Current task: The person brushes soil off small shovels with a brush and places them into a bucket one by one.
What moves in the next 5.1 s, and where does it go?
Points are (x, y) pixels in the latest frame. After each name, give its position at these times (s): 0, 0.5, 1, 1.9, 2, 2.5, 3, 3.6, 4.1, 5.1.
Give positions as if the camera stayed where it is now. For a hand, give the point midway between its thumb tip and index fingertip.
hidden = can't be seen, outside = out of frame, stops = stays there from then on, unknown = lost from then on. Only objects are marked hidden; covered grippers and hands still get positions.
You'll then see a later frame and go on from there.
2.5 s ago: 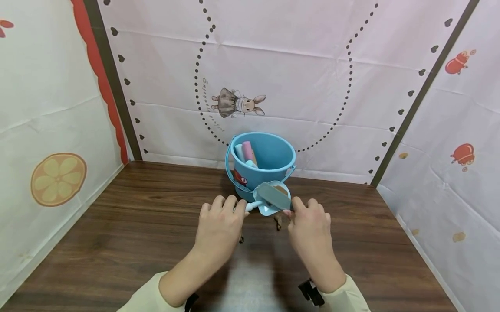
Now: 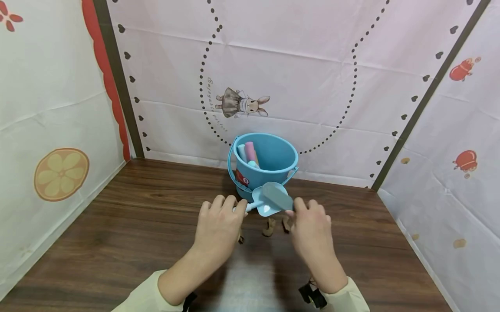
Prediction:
light blue toy shovel: (259, 204) (259, 204) (259, 204) (259, 204) (258, 203) (256, 201) (249, 205) (252, 206) (257, 209) (258, 209)
gray-green brush: (279, 197) (268, 203) (268, 203) (290, 191) (298, 188) (296, 188) (283, 194) (271, 199) (287, 190) (273, 197)
left hand: (234, 208) (232, 207) (231, 206) (233, 210) (233, 210) (233, 208) (235, 212) (238, 212) (240, 215) (242, 216)
right hand: (280, 211) (273, 216) (274, 215) (290, 207) (297, 204) (297, 205) (286, 209) (272, 214) (285, 207) (274, 213)

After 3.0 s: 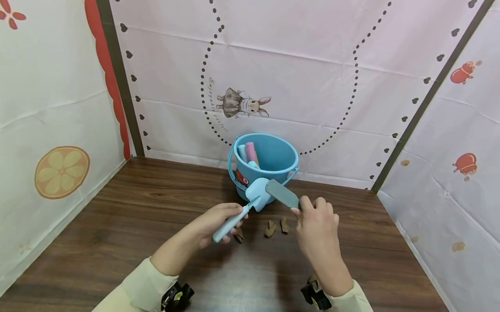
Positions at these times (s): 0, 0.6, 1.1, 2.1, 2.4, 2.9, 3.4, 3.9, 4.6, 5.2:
light blue toy shovel: (249, 205) (252, 207) (257, 209) (259, 209) (259, 209) (256, 207) (262, 201) (258, 210) stops
gray-green brush: (283, 194) (271, 200) (287, 191) (273, 198) (282, 193) (272, 197) (257, 207) (285, 190) (300, 186) (300, 186)
right hand: (286, 209) (271, 214) (285, 207) (274, 214) (282, 209) (273, 213) (264, 220) (282, 207) (297, 203) (297, 202)

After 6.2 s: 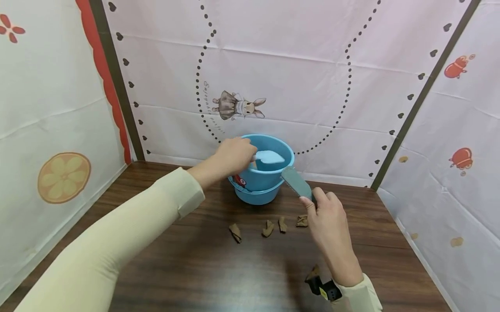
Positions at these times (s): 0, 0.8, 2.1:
left hand: (244, 159) (254, 160) (224, 183)

